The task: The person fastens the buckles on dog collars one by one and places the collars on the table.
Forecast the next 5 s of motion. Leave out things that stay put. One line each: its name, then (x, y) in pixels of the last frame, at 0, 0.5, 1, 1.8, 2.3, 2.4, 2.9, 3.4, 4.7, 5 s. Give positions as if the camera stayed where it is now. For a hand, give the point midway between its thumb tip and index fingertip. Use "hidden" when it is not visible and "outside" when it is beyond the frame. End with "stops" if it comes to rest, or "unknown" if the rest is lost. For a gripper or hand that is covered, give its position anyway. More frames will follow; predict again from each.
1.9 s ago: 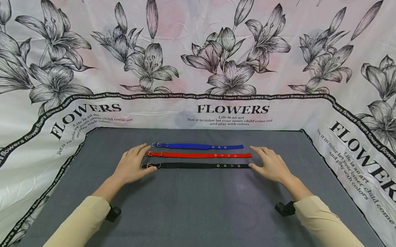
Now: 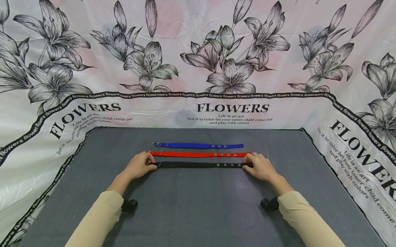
black dog collar: (196, 165) (197, 160) (197, 159) (198, 160) (197, 167) (197, 169) (198, 184) (198, 195) (196, 206) (196, 205)
left hand: (159, 165) (156, 161) (155, 157) (158, 148) (165, 145) (167, 145) (179, 145) (185, 147) (200, 160) (201, 162)
right hand: (247, 165) (247, 161) (252, 158) (249, 149) (242, 146) (240, 146) (230, 145) (220, 152) (206, 163) (206, 164)

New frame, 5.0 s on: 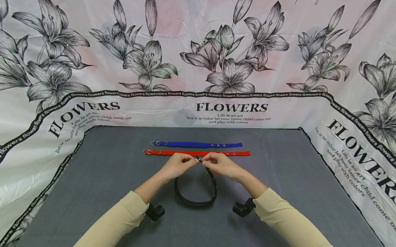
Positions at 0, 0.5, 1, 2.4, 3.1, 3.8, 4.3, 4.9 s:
left hand: (201, 161) (200, 160) (201, 161) (198, 153) (199, 154) (199, 160) (200, 157) (202, 158)
right hand: (205, 163) (206, 163) (206, 163) (204, 162) (203, 159) (207, 154) (207, 151) (207, 157)

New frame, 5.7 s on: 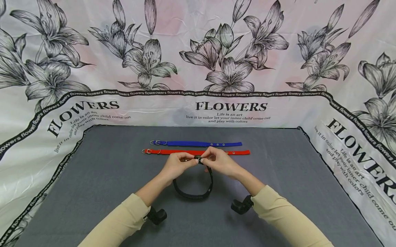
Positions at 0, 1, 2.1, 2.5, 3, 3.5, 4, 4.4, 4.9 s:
left hand: (201, 159) (191, 150) (199, 152) (197, 149) (202, 155) (203, 159) stops

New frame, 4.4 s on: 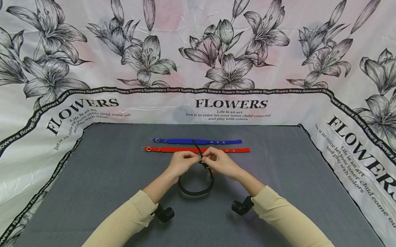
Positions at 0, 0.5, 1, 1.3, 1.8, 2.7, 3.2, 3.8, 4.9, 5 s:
right hand: (205, 159) (207, 157) (208, 154) (208, 151) (207, 156) (208, 149) (208, 152) (209, 158) stops

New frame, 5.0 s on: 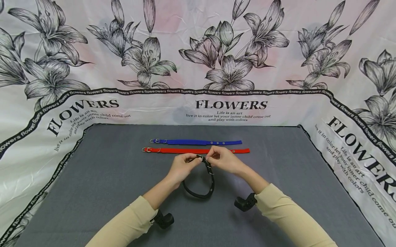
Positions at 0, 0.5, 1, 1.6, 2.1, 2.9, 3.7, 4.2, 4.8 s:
black dog collar: (197, 196) (198, 197) (196, 188) (196, 185) (194, 184) (177, 183) (155, 187) (146, 189) (145, 190)
left hand: (204, 157) (203, 158) (196, 152) (194, 154) (186, 161) (168, 162) (147, 165) (139, 167) (137, 167)
right hand: (210, 159) (208, 159) (207, 162) (210, 160) (208, 159) (192, 159) (171, 164) (164, 165) (164, 166)

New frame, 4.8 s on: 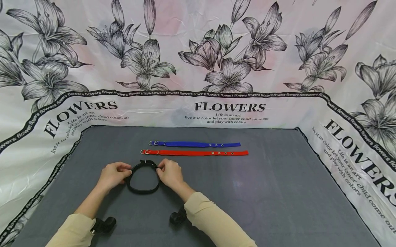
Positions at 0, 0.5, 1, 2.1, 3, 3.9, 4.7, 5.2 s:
left hand: (136, 169) (137, 159) (152, 150) (166, 149) (167, 152) (165, 146) (161, 147) (157, 148)
right hand: (162, 168) (174, 158) (192, 152) (233, 150) (236, 153) (237, 148) (239, 147) (241, 147)

